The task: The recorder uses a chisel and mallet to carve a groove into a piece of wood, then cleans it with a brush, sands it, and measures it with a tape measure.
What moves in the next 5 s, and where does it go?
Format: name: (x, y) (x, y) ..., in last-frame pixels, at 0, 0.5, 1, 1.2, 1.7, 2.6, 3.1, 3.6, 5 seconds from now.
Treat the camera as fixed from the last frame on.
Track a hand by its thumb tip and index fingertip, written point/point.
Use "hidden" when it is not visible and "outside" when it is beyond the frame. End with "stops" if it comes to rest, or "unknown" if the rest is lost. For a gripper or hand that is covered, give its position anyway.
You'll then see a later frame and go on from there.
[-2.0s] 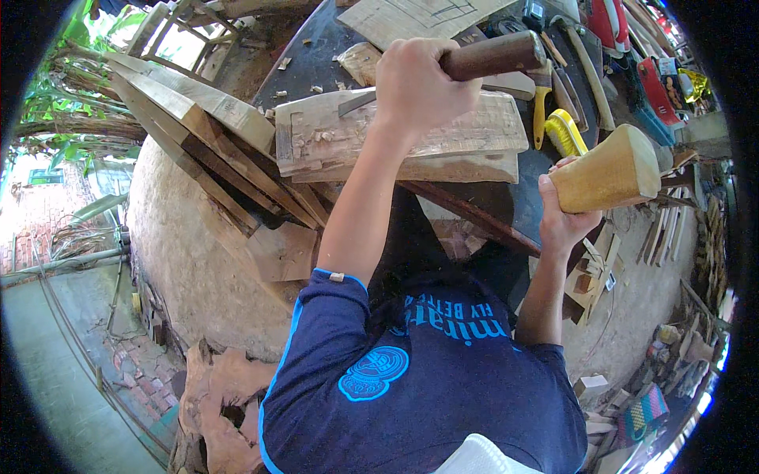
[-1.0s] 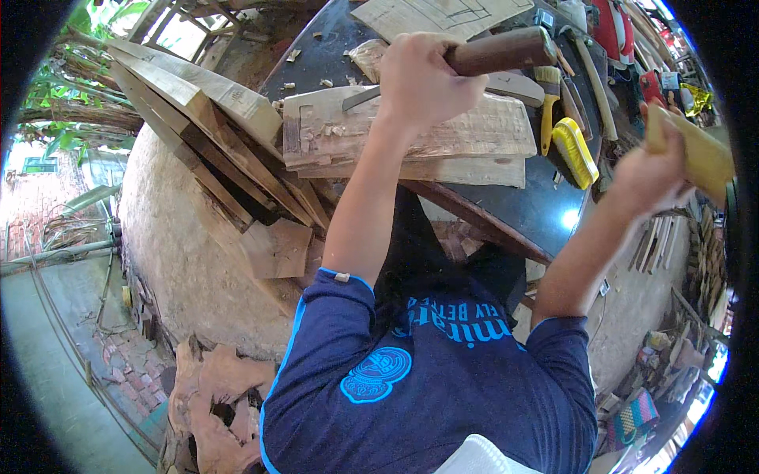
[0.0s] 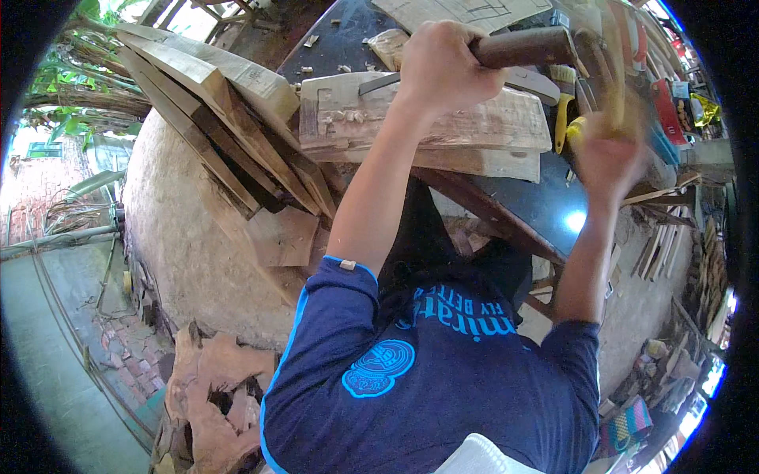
chisel with dark wooden handle: (477, 55) (474, 68) (468, 62) (471, 66) (427, 72) (472, 77) (468, 75) (441, 62) (462, 77)
yellowish wooden mallet: (613, 95) (671, 136) (578, 92) (674, 179) (592, 106) (600, 156) (626, 171) (695, 196) (650, 122)
left hand: (504, 67)/(486, 57) (496, 79)/(486, 68) (495, 77)/(482, 63) (499, 81)/(489, 66) (457, 82)/(451, 67) (497, 87)/(490, 79) (489, 85)/(483, 77) (474, 64)/(452, 67) (493, 89)/(486, 75)
right hand: (615, 119)/(639, 101) (612, 137)/(637, 116) (602, 137)/(615, 116) (616, 138)/(640, 130) (571, 144)/(583, 126) (547, 173)/(564, 159) (567, 173)/(587, 160) (667, 166)/(696, 160) (609, 139)/(626, 122)

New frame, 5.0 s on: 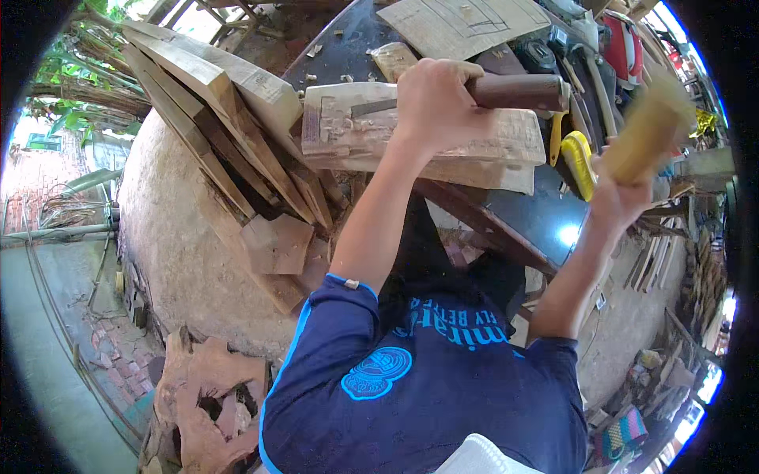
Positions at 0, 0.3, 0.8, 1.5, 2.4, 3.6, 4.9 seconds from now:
chisel with dark wooden handle: (467, 92) (472, 97) (466, 99) (446, 94) (485, 102) (520, 84) (516, 92)
yellowish wooden mallet: (643, 139) (639, 158) (569, 144) (547, 134) (601, 200) (613, 200) (678, 175)
left hand: (496, 105)/(489, 92) (494, 110)/(482, 95) (489, 116)/(479, 103) (468, 107)/(456, 94) (507, 115)/(503, 100) (545, 90)/(529, 86) (538, 106)/(529, 94)
right hand: (603, 155)/(620, 139) (593, 174)/(608, 162) (554, 186)/(567, 162) (531, 174)/(550, 154) (557, 206)/(584, 194) (575, 210)/(595, 200) (637, 166)/(661, 155)

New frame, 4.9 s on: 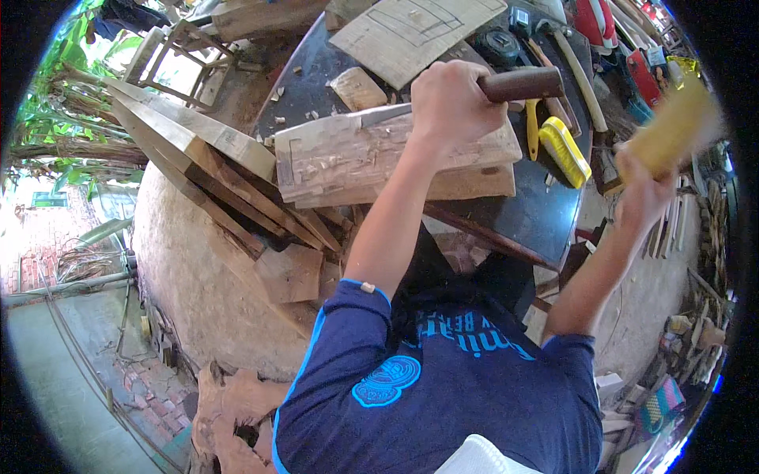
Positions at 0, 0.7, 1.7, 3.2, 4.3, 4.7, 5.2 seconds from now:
chisel with dark wooden handle: (472, 92) (463, 98) (465, 81) (458, 90) (415, 147) (357, 69) (349, 66)
yellowish wooden mallet: (666, 136) (584, 109) (587, 154) (611, 142) (526, 142) (562, 111) (581, 83)
left hand: (498, 102)/(486, 91) (489, 114)/(483, 99) (493, 88)/(481, 79) (489, 97)/(478, 87) (456, 169)/(434, 147) (387, 61)/(365, 52) (372, 66)/(365, 39)
right hand: (620, 137)/(645, 119) (569, 149)/(594, 123) (558, 183)/(583, 156) (562, 156)/(588, 142) (516, 174)/(550, 148) (545, 133)/(578, 120) (571, 98)/(594, 101)

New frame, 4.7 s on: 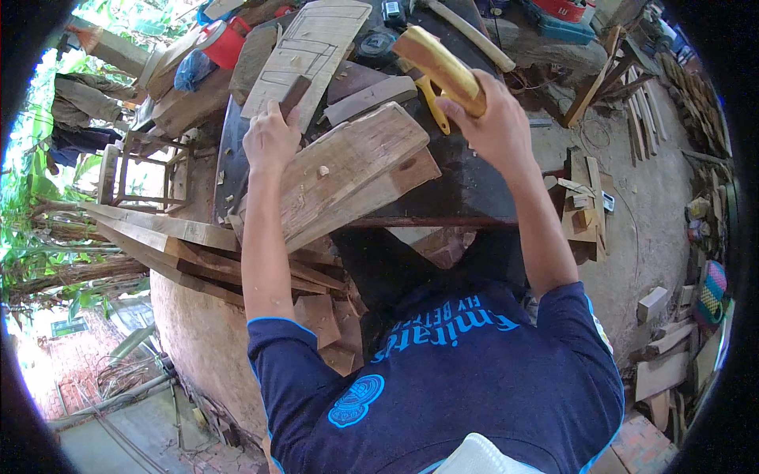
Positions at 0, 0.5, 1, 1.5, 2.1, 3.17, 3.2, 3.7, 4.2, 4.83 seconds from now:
chisel with dark wooden handle: (275, 127) (270, 126) (284, 162) stops
yellowish wooden mallet: (446, 75) (471, 37) (484, 57) stops
carved wooden board: (337, 173) (337, 173) (331, 176) (328, 175) (335, 176) (329, 203) (331, 199) (335, 188) (324, 191) (347, 184)
yellow-handled paintbrush: (428, 95) (428, 95) (428, 95) (428, 95) (442, 96) (382, 143) (384, 131) (392, 80) (370, 134) (403, 88)
left hand: (294, 109)/(276, 110) (288, 118)/(272, 98) (267, 234)/(244, 229) (273, 237)/(248, 231) (276, 239)/(239, 240) (304, 276)/(269, 273) (305, 277)/(269, 274) (281, 288)/(269, 273) (270, 282)/(271, 272) (275, 281)/(282, 272)
right hand: (441, 103)/(472, 73) (468, 56)/(495, 45) (452, 120)/(466, 98) (445, 133)/(458, 126) (467, 123)/(477, 118) (369, 135)/(371, 140) (368, 136)/(370, 142) (376, 99)/(370, 85) (365, 132)/(353, 111) (392, 104)/(383, 91)

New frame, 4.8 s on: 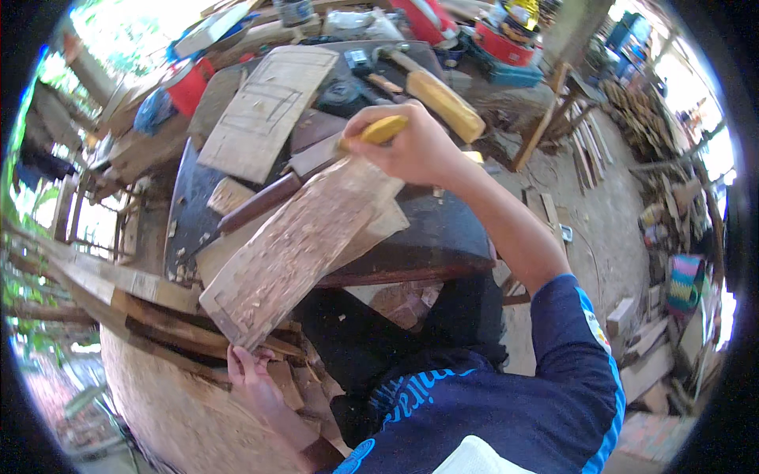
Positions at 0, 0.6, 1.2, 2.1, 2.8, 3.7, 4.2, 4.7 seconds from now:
carved wooden board: (304, 243) (296, 252) (295, 254) (307, 253) (321, 245) (314, 246) stops
yellow-handled paintbrush: (370, 135) (319, 212) (323, 179) (342, 149) (387, 162) (276, 222) (233, 299) (249, 233)
left hand: (231, 348)/(238, 338) (240, 343)/(247, 333) (242, 341)/(252, 333) (274, 349)/(272, 333) (280, 343)/(273, 325) (271, 345)/(261, 328) (262, 345)/(257, 330) (272, 344)/(267, 330)
right hand: (359, 152)/(349, 138) (310, 222)/(288, 181) (313, 178)/(312, 166) (331, 146)/(314, 140) (390, 160)/(393, 150) (268, 226)/(258, 220) (238, 311)/(223, 296) (233, 252)/(222, 239)

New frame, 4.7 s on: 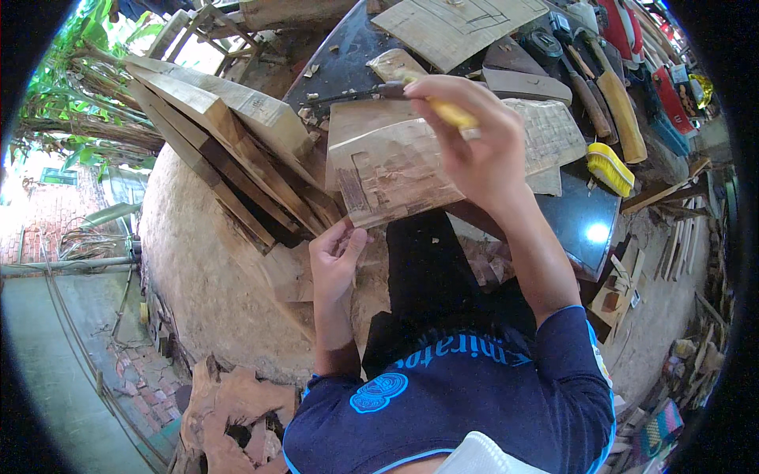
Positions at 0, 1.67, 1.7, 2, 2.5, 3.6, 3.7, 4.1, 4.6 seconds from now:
yellow-handled paintbrush: (439, 107) (548, 144) (548, 144) (553, 162) (527, 168) (536, 143) (509, 162) (514, 146) (553, 130)
left hand: (366, 230)/(365, 214) (384, 171)/(375, 167) (384, 170)/(375, 167) (382, 169)/(373, 170) (319, 172)/(314, 158) (363, 151)/(356, 160) (340, 149)/(335, 155) (304, 193)/(297, 172) (377, 201)/(341, 164)
right hand: (417, 114)/(412, 95) (552, 167)/(555, 156) (552, 167)/(555, 156) (565, 177)/(573, 164) (542, 180)/(552, 159) (531, 152)/(532, 133) (515, 167)/(507, 149) (530, 140)/(526, 122) (565, 129)/(567, 106)

